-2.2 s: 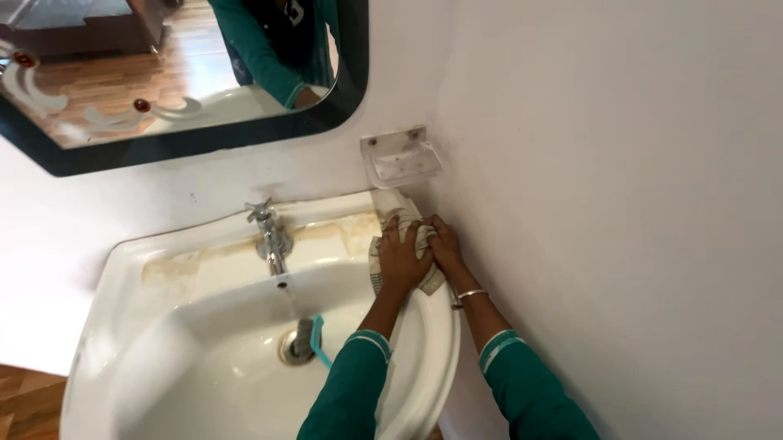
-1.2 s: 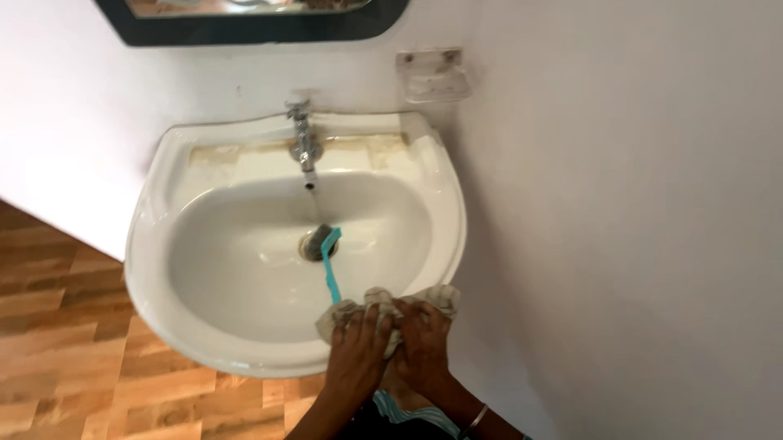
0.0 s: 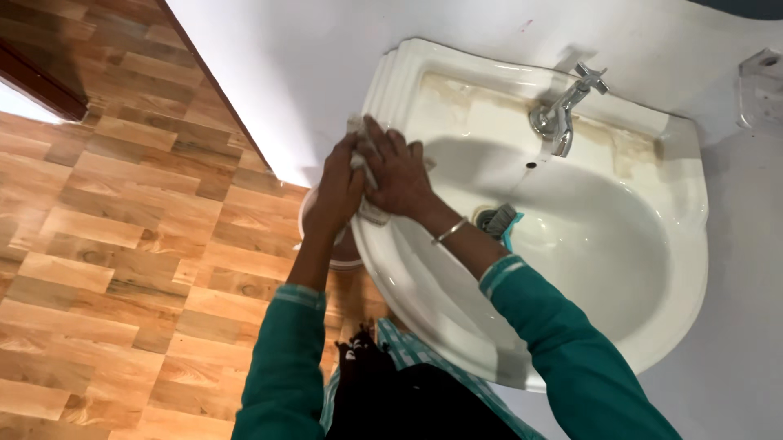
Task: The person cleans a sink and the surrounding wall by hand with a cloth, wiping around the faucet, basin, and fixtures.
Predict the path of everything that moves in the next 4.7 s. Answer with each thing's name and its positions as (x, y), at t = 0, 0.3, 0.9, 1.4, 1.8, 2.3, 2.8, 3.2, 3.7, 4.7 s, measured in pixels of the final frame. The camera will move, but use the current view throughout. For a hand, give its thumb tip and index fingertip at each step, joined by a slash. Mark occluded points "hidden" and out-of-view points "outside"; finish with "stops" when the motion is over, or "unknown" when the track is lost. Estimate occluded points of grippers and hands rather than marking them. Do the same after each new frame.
striped beige cloth: (367, 165) (369, 145) (384, 135) (378, 111) (382, 110) (392, 100) (442, 108) (467, 89) (462, 82) (585, 116)
left hand: (358, 172)/(351, 137) (362, 144)/(356, 116) (395, 139)/(382, 107) (424, 85)/(420, 65) (432, 78)/(426, 62) (435, 113)/(429, 88) (469, 124)/(464, 105) (463, 96)/(473, 78) (487, 112)/(466, 82) (542, 107)/(554, 91)
right hand: (364, 183)/(362, 142) (366, 158)/(362, 119) (394, 142)/(386, 107) (418, 98)/(424, 64) (429, 105)/(440, 68) (442, 120)/(437, 101) (479, 125)/(476, 109) (477, 117)/(478, 80) (479, 99)/(476, 95) (610, 117)/(603, 110)

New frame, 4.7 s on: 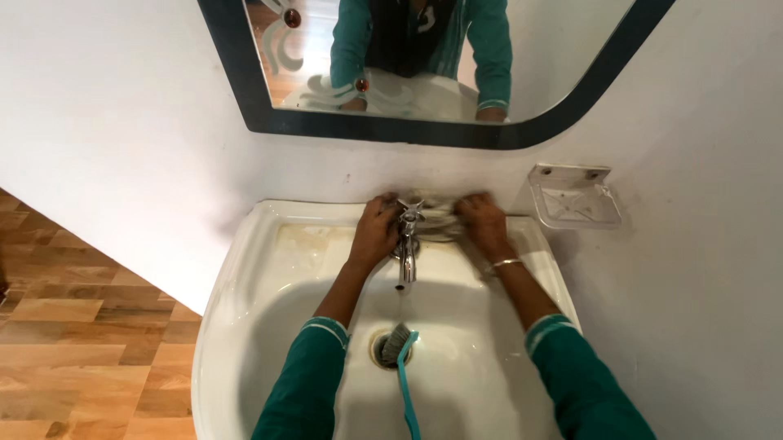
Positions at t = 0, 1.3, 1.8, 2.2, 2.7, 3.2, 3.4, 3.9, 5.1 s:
striped beige cloth: (440, 220) (479, 255) (458, 294) (364, 257) (348, 252) (290, 348) (280, 380) (274, 295) outside
left hand: (397, 222)/(402, 208) (329, 269)/(327, 262) (317, 282)/(315, 274) (301, 288)/(297, 265) (271, 336)/(267, 314) (271, 360)/(266, 330) (262, 396)/(258, 371) (234, 304)/(237, 283) outside
right hand: (469, 214)/(459, 210) (463, 266)/(464, 239) (444, 302)/(436, 275) (361, 277)/(354, 243) (301, 274)/(315, 238) (258, 421)/(250, 366) outside/(242, 425) (237, 356)/(230, 315) outside

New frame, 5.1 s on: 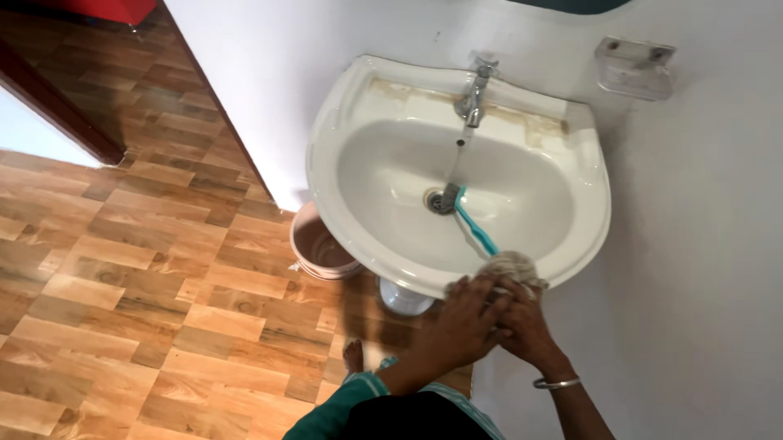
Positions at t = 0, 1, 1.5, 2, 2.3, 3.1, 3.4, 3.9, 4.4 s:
striped beige cloth: (508, 275) (500, 277) (542, 258) (526, 284) (576, 240) (581, 189) (585, 203) (570, 159) (565, 155)
left hand: (505, 330)/(504, 291) (481, 325)/(486, 288) (556, 305)/(558, 268) (496, 341)/(514, 306) (555, 305)/(567, 256) (591, 238)/(588, 182) (594, 263)/(583, 205) (583, 190)/(560, 141) (587, 178)/(549, 139)
right hand: (484, 327)/(475, 301) (470, 320)/(461, 293) (519, 305)/(520, 271) (480, 326)/(487, 292) (546, 268)/(556, 248) (566, 201)/(569, 191) (576, 215)/(572, 204) (554, 152)/(557, 146) (549, 141)/(563, 135)

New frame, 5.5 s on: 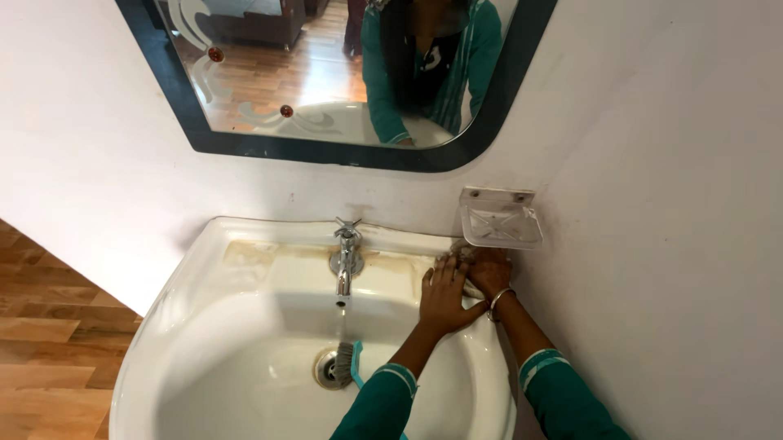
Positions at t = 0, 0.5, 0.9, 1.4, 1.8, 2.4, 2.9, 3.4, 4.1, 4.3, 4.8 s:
striped beige cloth: (467, 266) (467, 291) (472, 276) (471, 280) (496, 321) outside outside outside (189, 381) (204, 363) (206, 431)
left hand: (487, 307)/(464, 261) (482, 315)/(463, 282) (479, 275)/(474, 257) (478, 282)/(471, 266) (497, 351)/(493, 326) outside outside outside (199, 414)/(187, 378) (185, 380)/(180, 347) outside/(186, 438)
right hand: (461, 263)/(471, 252) (465, 310)/(481, 280) (465, 273)/(478, 248) (467, 282)/(470, 260) (485, 347)/(491, 315) outside outside outside (199, 429)/(191, 378) (185, 382)/(178, 344) outside/(188, 439)

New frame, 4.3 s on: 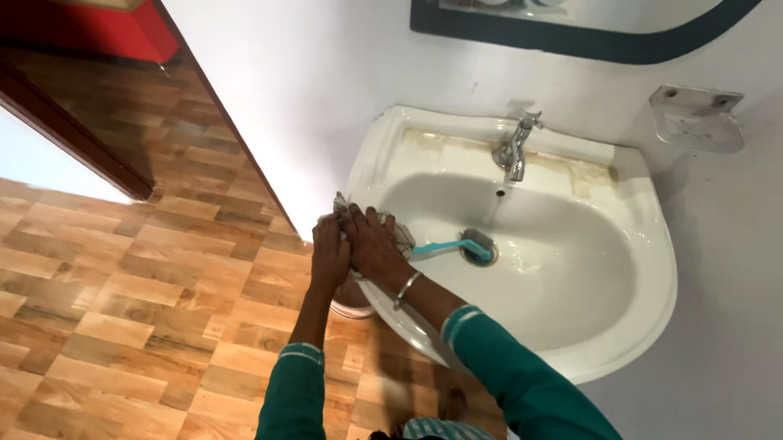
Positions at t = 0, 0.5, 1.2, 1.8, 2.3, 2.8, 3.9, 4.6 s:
striped beige cloth: (361, 230) (373, 277) (361, 195) (388, 150) (387, 164) (393, 158) (379, 164) (395, 159)
left hand: (346, 241)/(343, 213) (374, 312)/(357, 280) (362, 204)/(354, 188) (395, 145)/(390, 125) (397, 167)/(393, 149) (405, 160)/(401, 139) (387, 173)/(383, 158) (398, 158)/(397, 137)
right hand: (347, 242)/(342, 210) (375, 315)/(363, 279) (362, 208)/(353, 182) (394, 147)/(395, 120) (394, 173)/(394, 147) (398, 166)/(400, 136) (393, 181)/(392, 156) (402, 156)/(400, 140)

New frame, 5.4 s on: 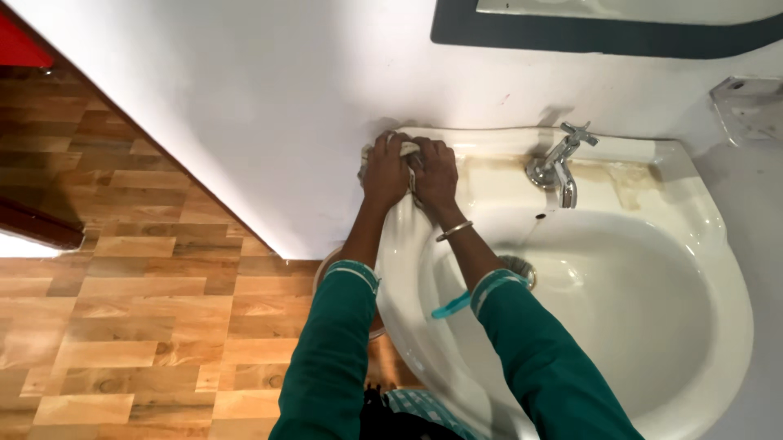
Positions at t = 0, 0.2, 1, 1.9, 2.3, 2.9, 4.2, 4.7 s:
striped beige cloth: (404, 161) (405, 173) (387, 257) (558, 399) (640, 322) (654, 313) (584, 187) (583, 173)
left hand: (403, 158)/(406, 138) (402, 174)/(402, 151) (397, 270)/(384, 248) (620, 437)/(612, 395) (670, 357)/(680, 320) (660, 355)/(685, 316) (654, 203)/(641, 152) (638, 196)/(615, 152)
right hand: (409, 158)/(412, 140) (409, 171)/(412, 152) (404, 272)/(394, 249) (629, 416)/(619, 396) (685, 323)/(688, 316) (686, 317)/(691, 311) (617, 157)/(621, 155) (608, 155)/(622, 140)

